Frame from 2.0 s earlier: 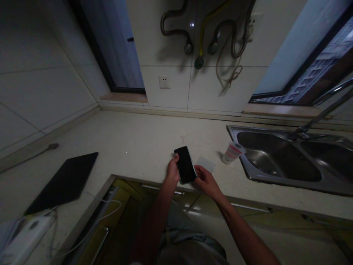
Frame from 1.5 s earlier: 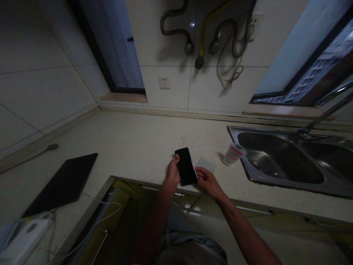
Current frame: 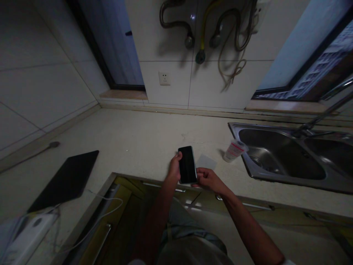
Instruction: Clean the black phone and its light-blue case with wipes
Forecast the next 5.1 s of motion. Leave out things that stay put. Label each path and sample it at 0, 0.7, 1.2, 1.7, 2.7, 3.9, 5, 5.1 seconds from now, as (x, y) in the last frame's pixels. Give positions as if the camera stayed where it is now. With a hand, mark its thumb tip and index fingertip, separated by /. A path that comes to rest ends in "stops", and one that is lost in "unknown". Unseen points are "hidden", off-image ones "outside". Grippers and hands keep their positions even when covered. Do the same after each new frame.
light-blue phone case: (188, 164) (188, 164) (189, 164) (190, 161) (190, 158) (195, 157) (190, 156) (189, 156)
right hand: (195, 181)/(193, 178) (196, 182)/(193, 178) (196, 183)/(193, 177) (198, 178)/(195, 174) (198, 173)/(193, 165) (203, 170)/(198, 165) (198, 169)/(195, 164) (198, 170)/(195, 165)

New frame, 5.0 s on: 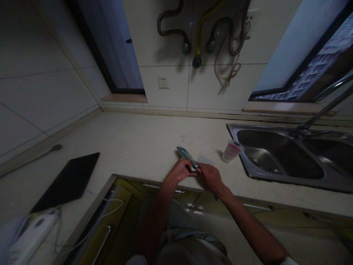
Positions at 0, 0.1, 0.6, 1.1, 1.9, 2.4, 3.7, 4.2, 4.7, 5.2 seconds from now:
black phone with white back: (188, 160) (186, 160) (183, 159) (175, 151) (171, 154) (170, 153) (168, 158) stops
light-blue phone case: (188, 157) (188, 157) (204, 154) (203, 157) (193, 157) stops
small white wipe: (205, 160) (205, 160) (205, 160) (205, 160) (205, 160) (205, 160) (210, 164) (212, 166) stops
left hand: (192, 167)/(194, 162) (191, 169)/(193, 163) (186, 163)/(187, 156) (179, 155)/(175, 150) (178, 158)/(168, 151) (179, 159)/(169, 150) (177, 159)/(171, 152) (174, 159)/(175, 153) (190, 163)/(195, 162) (192, 164)/(195, 163)
right hand: (196, 170)/(194, 165) (196, 170)/(193, 166) (215, 158)/(213, 161) (212, 163)/(216, 158) (200, 169)/(199, 161) (200, 174)/(197, 166) (213, 169)/(210, 167) (216, 168)/(212, 166) (216, 168)/(213, 165) (213, 169)/(210, 167)

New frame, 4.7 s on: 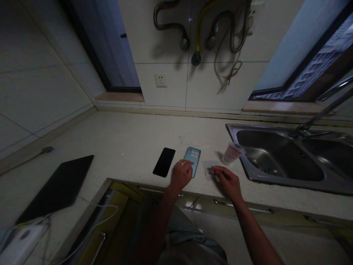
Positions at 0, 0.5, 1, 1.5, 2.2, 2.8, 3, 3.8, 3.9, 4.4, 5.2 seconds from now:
clear bottle with pink label: (232, 153) (232, 153) (232, 153) (232, 153) (232, 153) (232, 153) (232, 153) (243, 155) (240, 161) (211, 178) (199, 182)
left hand: (189, 165)/(195, 164) (191, 167)/(195, 166) (191, 167)/(194, 166) (190, 166)/(193, 165) (190, 166)/(193, 165) (190, 165)/(192, 165) (190, 166)/(192, 165) (189, 165)/(191, 162) (195, 167)/(194, 159) (196, 182)/(193, 172) (177, 175)/(183, 170)
right hand: (216, 171)/(213, 168) (213, 173)/(210, 170) (213, 172)/(209, 170) (216, 173)/(212, 170) (271, 147)/(291, 138) (263, 149)/(267, 148) unknown

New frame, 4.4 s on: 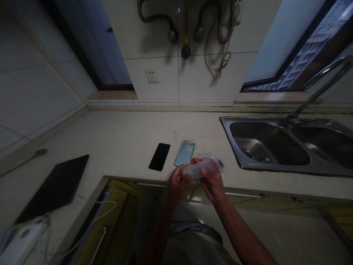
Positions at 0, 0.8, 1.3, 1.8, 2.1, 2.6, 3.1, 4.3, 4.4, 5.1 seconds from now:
clear bottle with pink label: (202, 169) (191, 173) (191, 172) (195, 174) (207, 167) (203, 171) (207, 177) (213, 171) (242, 183) (216, 160)
left hand: (188, 173)/(187, 164) (170, 168)/(177, 163) (167, 167)/(176, 163) (174, 164)/(181, 164) (185, 164)/(190, 162) (182, 162)/(189, 164) (187, 161)/(192, 166) (181, 160)/(186, 164) (174, 160)/(176, 164) (202, 167)/(195, 156)
right hand: (202, 170)/(202, 161) (190, 180)/(189, 166) (189, 179)/(187, 166) (194, 181)/(191, 167) (211, 167)/(208, 159) (197, 174)/(199, 162) (199, 183)/(200, 167) (220, 175)/(213, 165) (245, 177)/(231, 164) (231, 156)/(220, 153)

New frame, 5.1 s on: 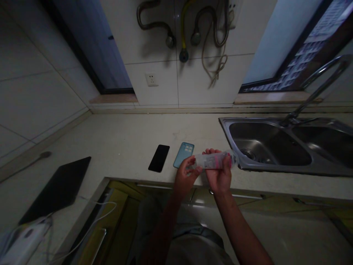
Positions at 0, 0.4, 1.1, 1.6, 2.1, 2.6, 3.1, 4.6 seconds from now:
clear bottle with pink label: (214, 160) (213, 161) (230, 158) (235, 158) (231, 158) (240, 155) (228, 158) (220, 158)
small white wipe: hidden hidden hidden (208, 157) (208, 153) (206, 154) (203, 156) (200, 156)
left hand: (200, 167)/(194, 157) (206, 168)/(197, 156) (212, 170)/(207, 156) (208, 163)/(209, 158) (209, 156)/(201, 155) (206, 156)/(202, 150) (202, 153)/(199, 150) (199, 155)/(200, 149)
right hand: (229, 156)/(218, 153) (223, 160)/(215, 153) (234, 158)/(231, 152) (240, 156)/(238, 153) (238, 156)/(235, 153) (240, 156)/(242, 151) (220, 159)/(226, 151) (216, 162)/(220, 153)

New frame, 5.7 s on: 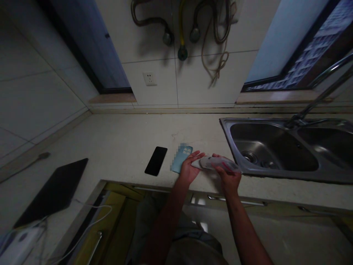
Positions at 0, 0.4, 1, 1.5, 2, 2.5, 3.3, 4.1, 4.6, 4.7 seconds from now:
right hand: (214, 166)/(218, 158) (215, 166)/(219, 159) (216, 166)/(219, 159) (217, 163)/(219, 159) (222, 162)/(222, 158) (225, 161)/(226, 157) stops

